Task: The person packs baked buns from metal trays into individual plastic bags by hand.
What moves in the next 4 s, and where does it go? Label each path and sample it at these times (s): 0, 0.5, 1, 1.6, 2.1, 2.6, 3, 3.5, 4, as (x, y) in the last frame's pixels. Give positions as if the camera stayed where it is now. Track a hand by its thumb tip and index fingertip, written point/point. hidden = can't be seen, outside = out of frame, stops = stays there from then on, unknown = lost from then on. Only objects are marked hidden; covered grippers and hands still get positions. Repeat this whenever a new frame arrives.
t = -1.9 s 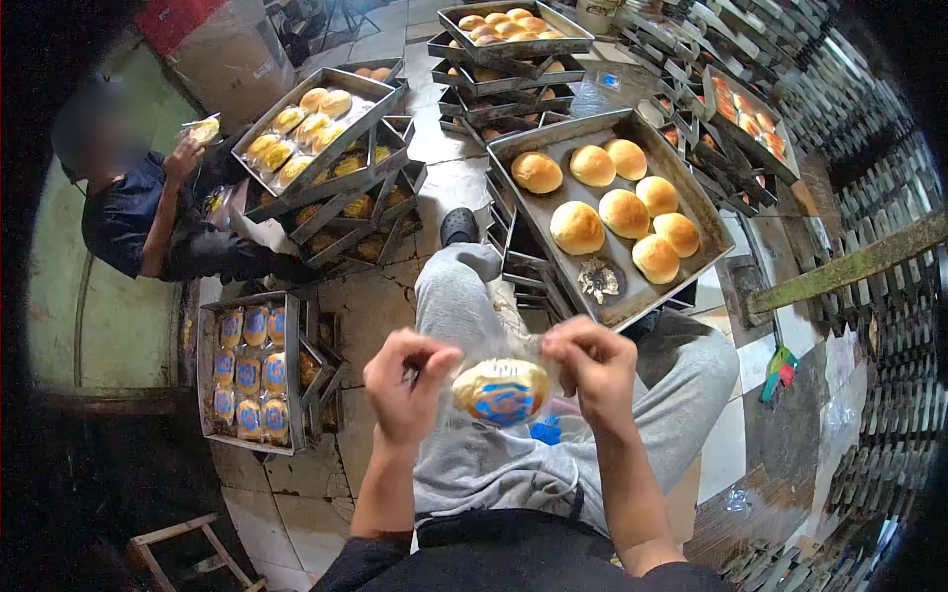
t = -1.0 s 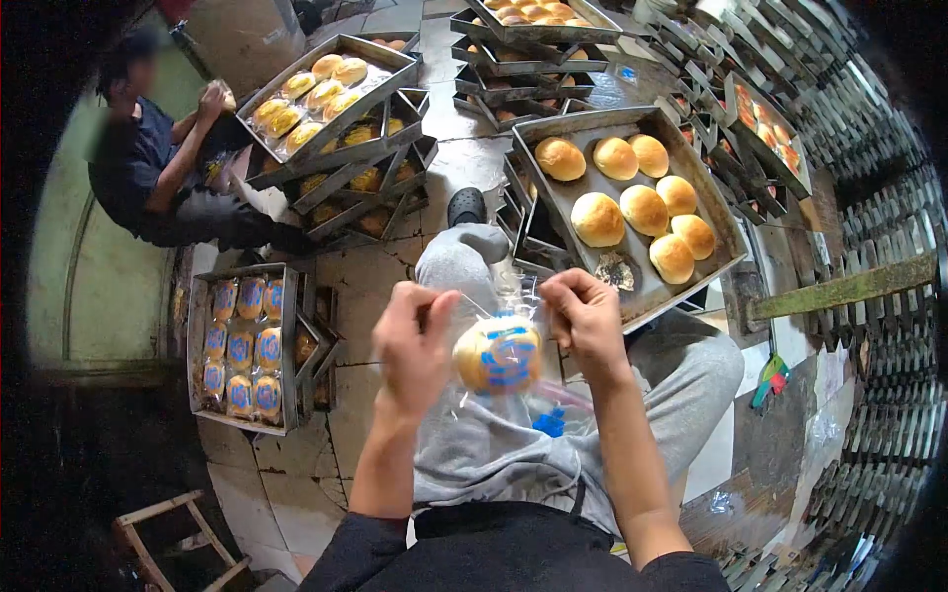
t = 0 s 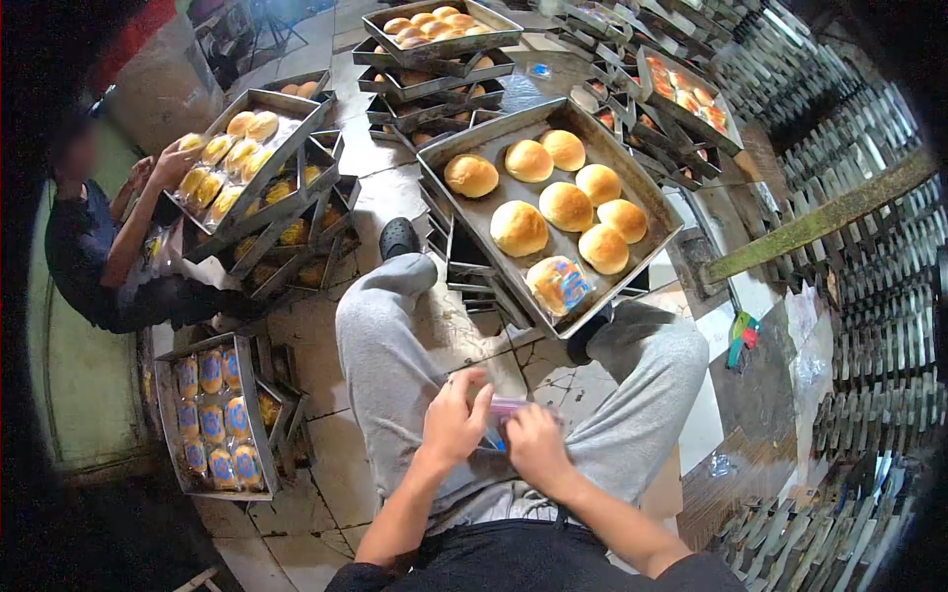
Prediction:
round golden bun: (518, 228) (518, 228) (518, 228) (518, 228) (518, 228) (528, 241) (530, 374) (468, 311) (453, 367)
clear bag with blue print: hidden hidden (513, 443) (532, 359) (462, 296) (481, 304) (439, 314) (469, 316) (454, 375)
left hand: (487, 388)/(481, 376) (506, 414)/(501, 412) (511, 423)/(506, 417) (527, 422)/(560, 386) (436, 267)/(454, 253) (456, 274)/(476, 260) (409, 292)/(429, 276) (434, 310)/(474, 292) (399, 370)/(445, 355)
right hand: (510, 439)/(510, 423) (511, 447)/(510, 426) (531, 444)/(525, 438) (509, 428)/(518, 358) (525, 248)/(521, 227) (532, 236)/(540, 223) (538, 415)/(522, 359) (487, 385)/(488, 374) (489, 406)/(478, 393)

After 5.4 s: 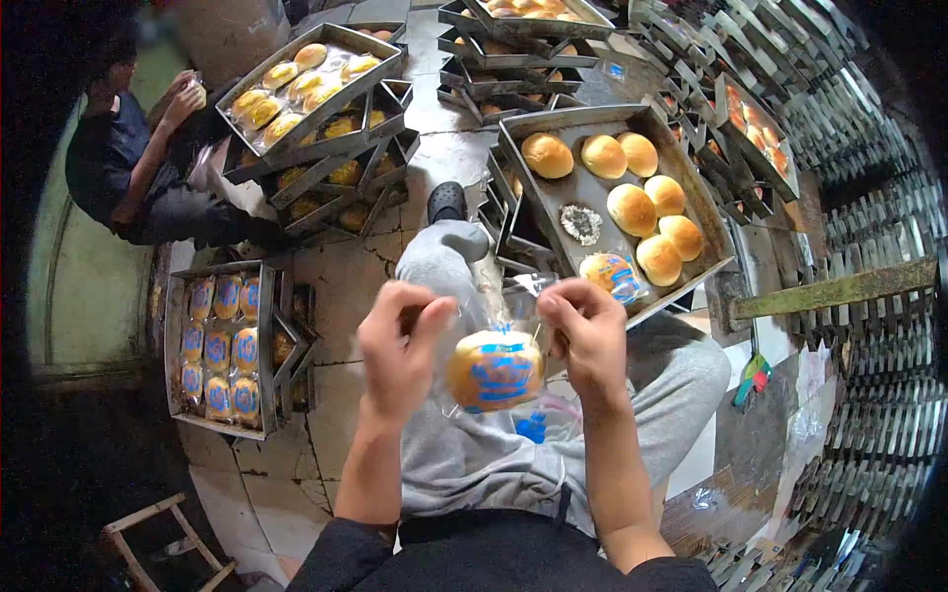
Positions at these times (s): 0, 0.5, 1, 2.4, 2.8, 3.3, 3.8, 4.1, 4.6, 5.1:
round golden bun: (495, 370) (457, 355) (585, 220) stops
round golden bun: (547, 155) (547, 155) (547, 155) (547, 155) (547, 155) (547, 174) (554, 353) (550, 309) (500, 283) (471, 373)
clear bag with blue print: (495, 364) (456, 355) (587, 220) stops
clear bag with blue print: hidden hidden hidden (534, 300) (466, 261) (462, 249) (476, 265) (529, 300) (481, 289) (464, 364)
left hand: (449, 301)/(432, 306) (432, 377)/(430, 361) (518, 338)/(521, 328) (542, 293)/(549, 278) (440, 227)/(449, 213) (430, 222)/(449, 203) (466, 248)/(496, 239) (517, 305)/(565, 296) (477, 284)/(532, 269) (472, 384)/(458, 373)
right hand: (541, 297)/(542, 301) (506, 347)/(489, 350) (570, 304)/(604, 274) (517, 390)/(543, 315) (566, 205)/(575, 195) (537, 155)/(548, 150) (580, 386)/(596, 330) (555, 396)/(559, 360) (594, 482)/(575, 472) (504, 381)/(500, 372)

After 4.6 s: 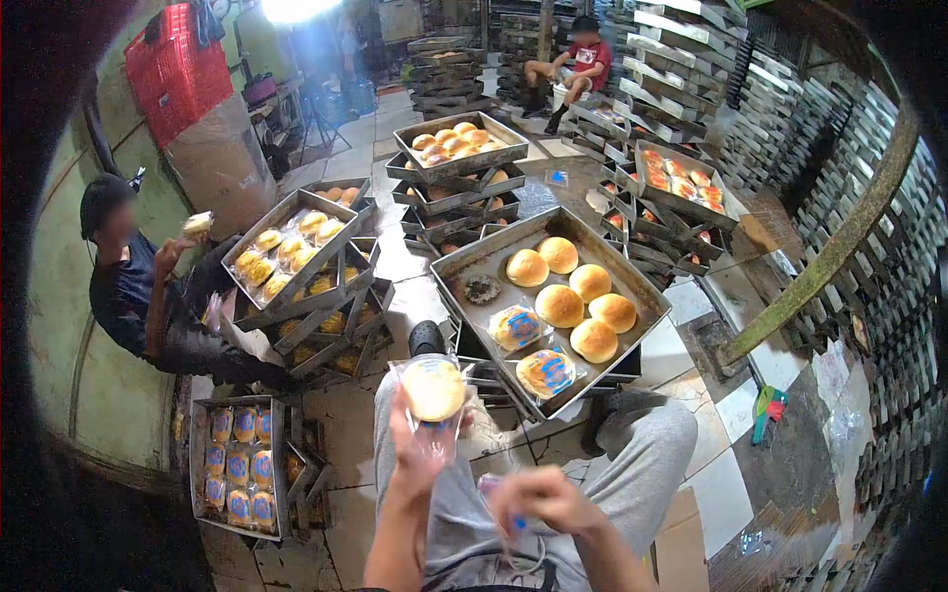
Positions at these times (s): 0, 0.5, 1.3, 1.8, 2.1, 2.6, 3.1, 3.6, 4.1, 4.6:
round golden bun: (432, 389) (422, 460) (445, 462) (421, 449) (459, 390) (485, 287) stops
clear bag with blue print: (432, 400) (424, 458) (448, 457) (423, 450) (460, 387) (487, 287) stops
clear bag with blue print: hidden hidden hidden hidden hidden hidden hidden hidden (504, 449) (475, 382)
left hand: (397, 387)/(441, 372) (404, 457)/(395, 451) (379, 404)/(373, 414) (379, 456)/(368, 438) (410, 382)/(418, 359) (458, 374)/(461, 367) (485, 494)/(484, 492) (502, 503)/(497, 500) (494, 457)/(514, 436) (474, 389)/(475, 374)
right hand: (507, 525)/(490, 518) (432, 456)/(428, 450) (446, 396)/(445, 403) (453, 436)/(439, 441) (442, 399)/(452, 367) (477, 430)/(485, 432) (500, 515)/(497, 497) (510, 519)/(507, 514) (501, 487)/(505, 444) (444, 460)/(466, 385)

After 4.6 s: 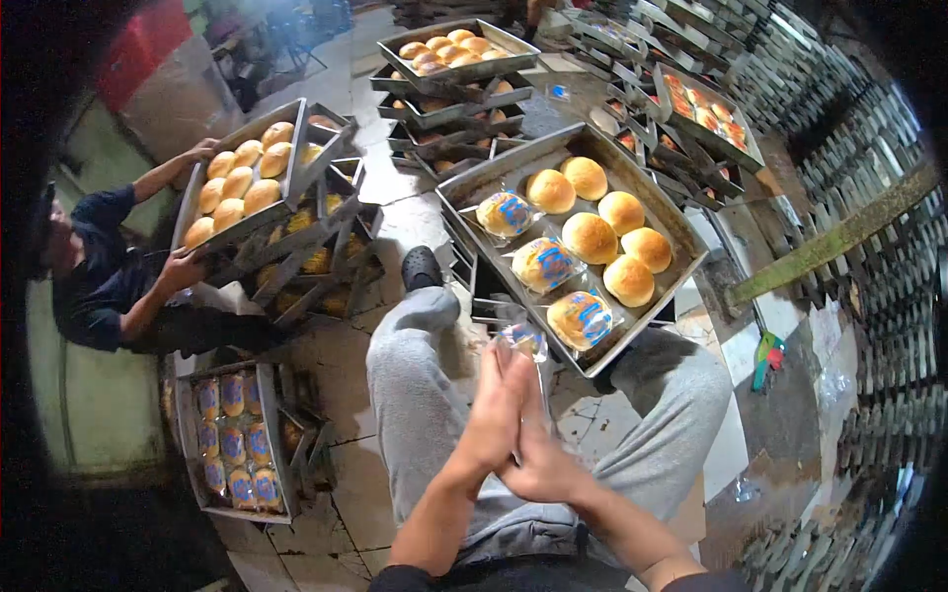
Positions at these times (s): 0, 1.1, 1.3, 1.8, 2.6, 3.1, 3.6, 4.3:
round golden bun: (628, 280) (649, 293) (579, 411) (490, 353) (454, 396) (442, 423) (464, 420) (473, 376)
clear bag with blue print: (520, 349) (501, 348) (464, 337) (483, 348) (452, 396) (442, 409) (469, 413) (472, 376)
left hand: (519, 359)/(513, 334) (478, 332)/(510, 313) (440, 331)/(466, 310) (463, 353)/(501, 338) (410, 405)/(453, 378) (417, 421)/(409, 416) (405, 396)/(391, 408) (455, 437)/(455, 425)
right hand: (488, 451)/(515, 358) (674, 298)/(671, 280) (602, 434)/(599, 395) (514, 435)/(500, 404) (510, 436)/(502, 416) (477, 425)/(463, 415) (482, 352)/(488, 361) (515, 363)/(487, 346)

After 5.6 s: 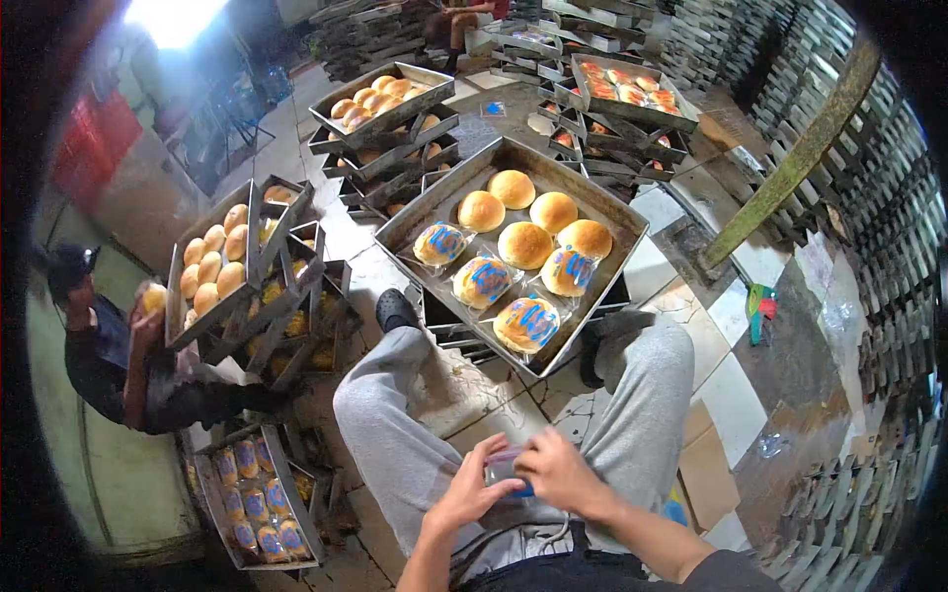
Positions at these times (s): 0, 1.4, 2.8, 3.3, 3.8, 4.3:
round golden bun: (585, 238) (598, 241) (451, 389) (426, 397) (448, 398) (427, 454)
clear bag with blue print: (507, 466) (519, 379) (467, 383) (444, 401) (456, 400) (429, 446)
left hand: (516, 472)/(508, 455) (451, 347)/(475, 331) (391, 406)/(436, 377) (374, 423)/(417, 383) (397, 418)/(442, 379) (404, 473)/(423, 472)
right hand: (522, 472)/(519, 466) (573, 222)/(580, 228) (452, 465)/(448, 452) (461, 467)/(453, 452) (469, 498)/(476, 490) (451, 456)/(444, 451)

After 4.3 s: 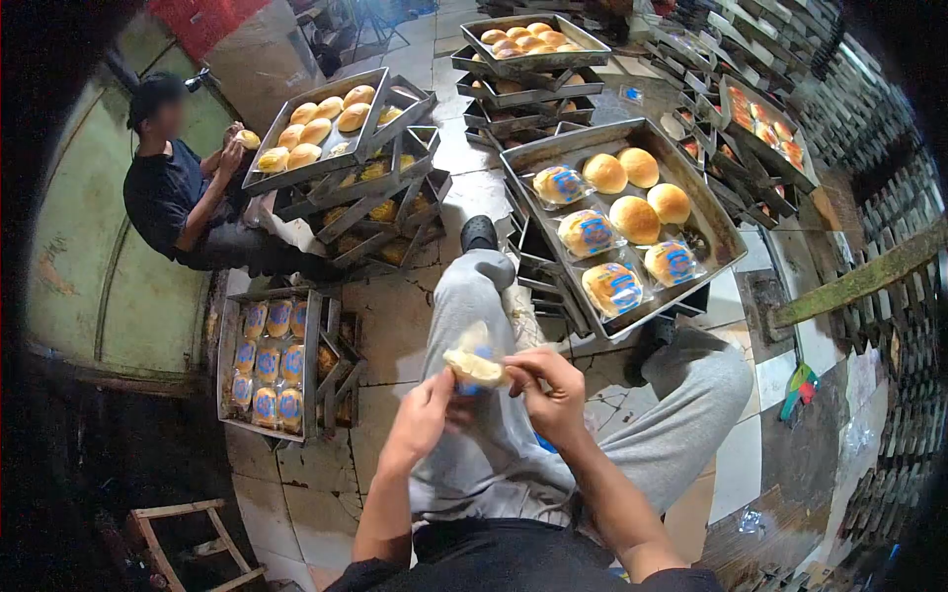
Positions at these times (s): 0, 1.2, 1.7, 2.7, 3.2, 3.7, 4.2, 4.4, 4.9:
round golden bun: (474, 369) (489, 368) (470, 382) (707, 243) stops
clear bag with blue print: (474, 364) (489, 368) (470, 382) (709, 244) stops
clear bag with blue print: hidden hidden hidden hidden hidden (552, 425) (599, 366) (593, 332) (501, 268)
left hand: (451, 374)/(465, 383) (412, 316)/(406, 328) (422, 388)/(418, 376) (542, 353)/(543, 348) (544, 418)/(536, 413) (552, 440)/(539, 425) (550, 365)/(576, 350) (557, 387)/(600, 357) (477, 249)/(502, 242)
right hand: (510, 371)/(506, 363) (516, 316)/(518, 321) (493, 372)/(480, 380) (535, 432)/(541, 424) (538, 434)/(540, 424) (572, 423)/(566, 414) (562, 406)/(574, 353) (541, 411)/(561, 337) (605, 252)/(603, 238)

